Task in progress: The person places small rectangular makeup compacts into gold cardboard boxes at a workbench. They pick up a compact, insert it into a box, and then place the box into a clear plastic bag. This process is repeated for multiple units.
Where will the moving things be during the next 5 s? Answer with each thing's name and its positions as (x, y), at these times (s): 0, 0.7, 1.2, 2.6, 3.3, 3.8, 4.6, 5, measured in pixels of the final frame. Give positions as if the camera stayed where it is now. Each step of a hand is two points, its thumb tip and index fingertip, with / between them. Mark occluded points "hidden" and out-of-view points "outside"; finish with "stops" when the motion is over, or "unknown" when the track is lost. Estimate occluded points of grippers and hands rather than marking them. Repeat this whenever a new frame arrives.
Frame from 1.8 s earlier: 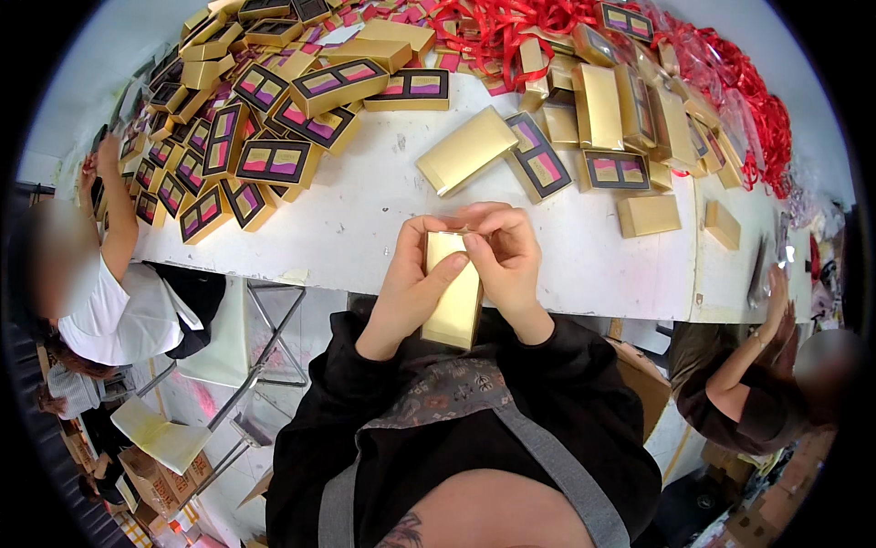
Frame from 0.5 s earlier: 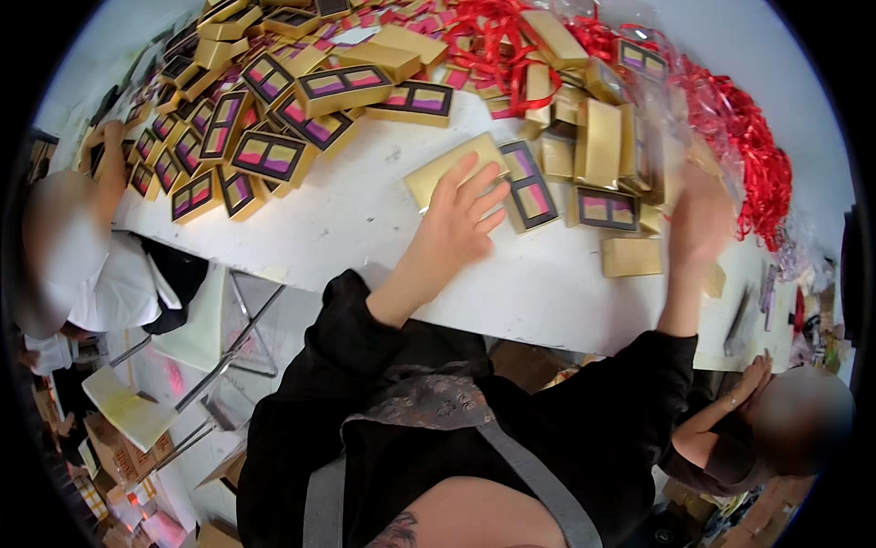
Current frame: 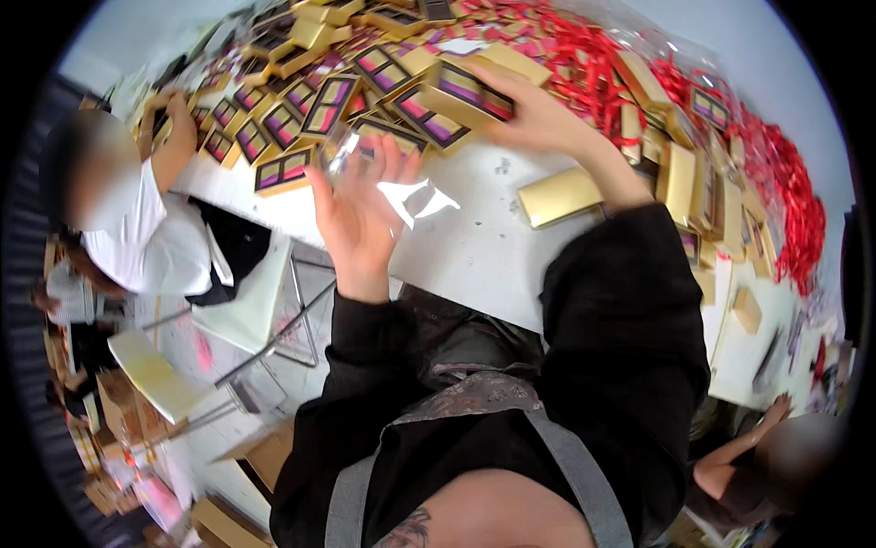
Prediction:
gold compact box: (468, 93) (507, 223) (549, 255) (630, 103) (600, 91) stops
gold compact box: (522, 123) (522, 123) (522, 123) (522, 123) (541, 133) (584, 243) (578, 229) (513, 250)
clear plastic sleeve: (390, 178) (439, 147) (531, 257) (626, 102) (600, 91) stops
clear plastic sleeve: hidden hidden hidden (707, 91) (445, 201) (493, 246) (570, 232) (516, 251)
left hand: (304, 177)/(355, 139) (382, 161)/(416, 119) (537, 268)/(502, 206) (580, 258)/(584, 234) (476, 231)/(434, 165) (509, 286)/(515, 207) (543, 265)/(555, 182) (513, 254)/(487, 204)
right hand: (497, 136)/(464, 75) (506, 276)/(561, 203) (565, 246)/(572, 219) (710, 122)/(711, 114) (543, 155)/(551, 119) (604, 266)/(595, 220) (589, 243)/(624, 195) (519, 268)/(538, 229)

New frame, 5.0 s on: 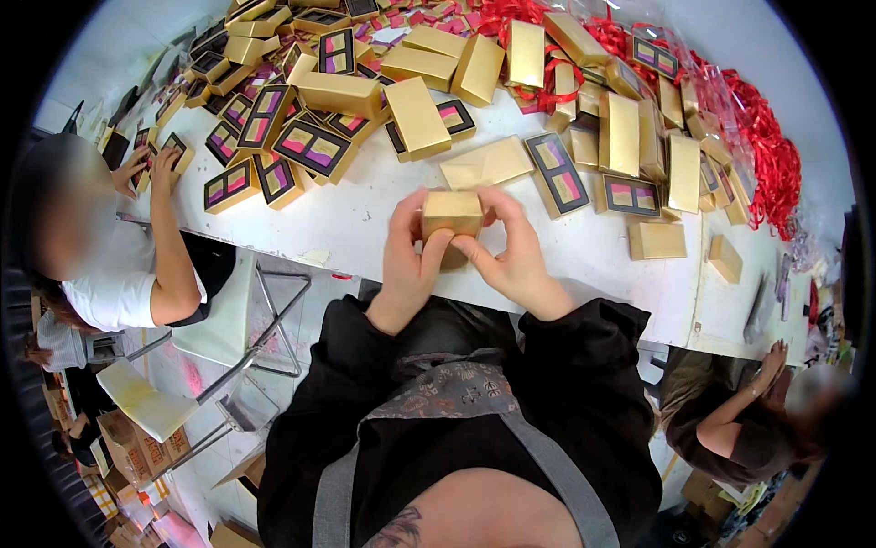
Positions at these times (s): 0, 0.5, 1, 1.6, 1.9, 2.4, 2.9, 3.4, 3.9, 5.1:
gold compact box: (450, 223) (467, 264) (526, 217) (502, 114) stops
gold compact box: (418, 116) (418, 116) (418, 116) (418, 116) (420, 95) (484, 197) (426, 190) (509, 215) (479, 296) (592, 223)
clear plastic sleeve: (450, 223) (469, 264) (532, 215) hidden hidden hidden hidden hidden hidden hidden
clear plastic sleeve: hidden hidden hidden (334, 147) (282, 144) (362, 134) (403, 130) (510, 217) (482, 295) hidden
left hand: (448, 226)/(414, 181) (472, 238)/(460, 212) (535, 233)/(524, 205) (342, 201)/(323, 111) (223, 171)/(280, 125) (310, 158)/(368, 107) (357, 140)/(430, 113) (493, 254)/(459, 190) (487, 269)/(486, 244) (565, 253)/(579, 243)
right hand: (458, 239)/(470, 197) (480, 220)/(484, 209) (577, 214)/(566, 194) (458, 236)/(437, 205) (416, 125)/(420, 87) (532, 183)/(501, 189) (461, 241)/(473, 175) (551, 204)/(529, 180) (511, 237)/(506, 231) (714, 103)/(722, 97)

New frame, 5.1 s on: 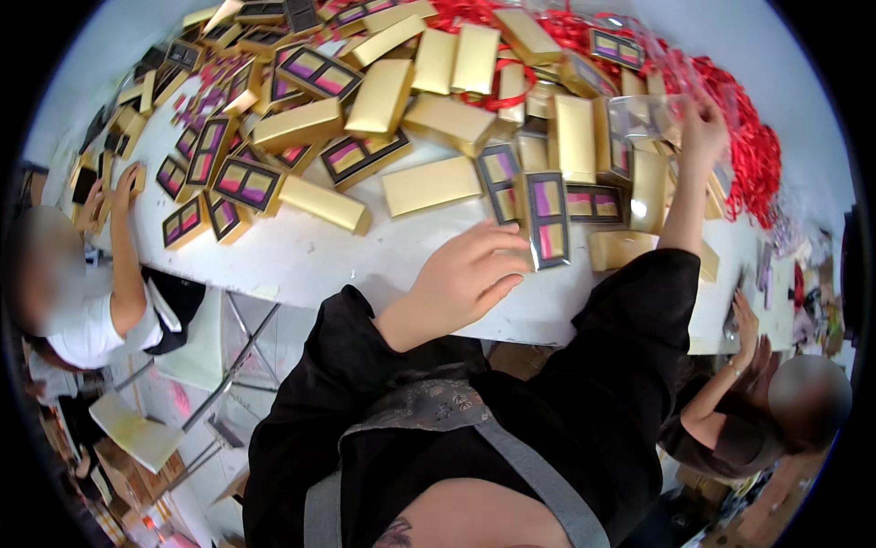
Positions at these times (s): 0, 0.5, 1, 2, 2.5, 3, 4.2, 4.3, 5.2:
gold compact box: (323, 204) (323, 204) (323, 204) (351, 295) (357, 291) (413, 269) (495, 275) (486, 159) (518, 107)
clear plastic sleeve: (646, 118) (534, 101) (389, 240) (278, 239) (322, 252) (413, 269) (495, 275) hidden hidden
left hand: (512, 277)/(527, 266) (454, 229)/(458, 200) (342, 232)/(415, 201) (227, 245)/(272, 204) (258, 239)/(314, 200) (415, 294)/(353, 238) (487, 306)/(479, 302) (519, 250)/(510, 244) (216, 226)/(253, 164)
right hand: (682, 94)/(691, 88) (520, 100)/(565, 64) (428, 362)/(393, 343) (407, 306)/(381, 292) (383, 358)/(395, 253) (405, 260)/(434, 217) (519, 292)/(514, 289) (605, 141)/(607, 131) (361, 135)/(361, 85)

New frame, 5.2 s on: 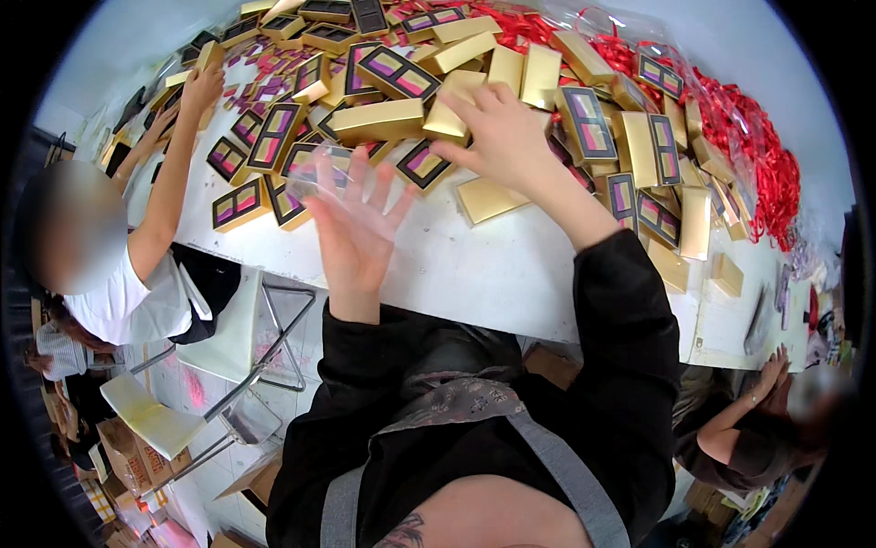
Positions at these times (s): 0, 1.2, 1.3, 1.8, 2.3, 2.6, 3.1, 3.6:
gold compact box: (454, 107) (464, 227) (468, 222) (472, 264) (473, 276) (467, 278) (441, 271) (453, 268)
clear plastic sleeve: (349, 199) (348, 176) (347, 178) (436, 316) (351, 244) (359, 213) (350, 201) (358, 218)
left hand: (299, 204)/(334, 151) (288, 194)/(326, 141) (283, 199)/(319, 145) (436, 350)/(442, 298) (305, 231)/(367, 184) (302, 210)/(361, 172) (292, 216)/(348, 163) (311, 232)/(360, 180)
right hand: (442, 138)/(445, 91) (466, 272)/(515, 201) (488, 259)/(513, 198) (499, 292)/(500, 251) (494, 306)/(478, 280) (483, 314)/(477, 279) (442, 312)/(450, 280) (448, 314)/(477, 259)

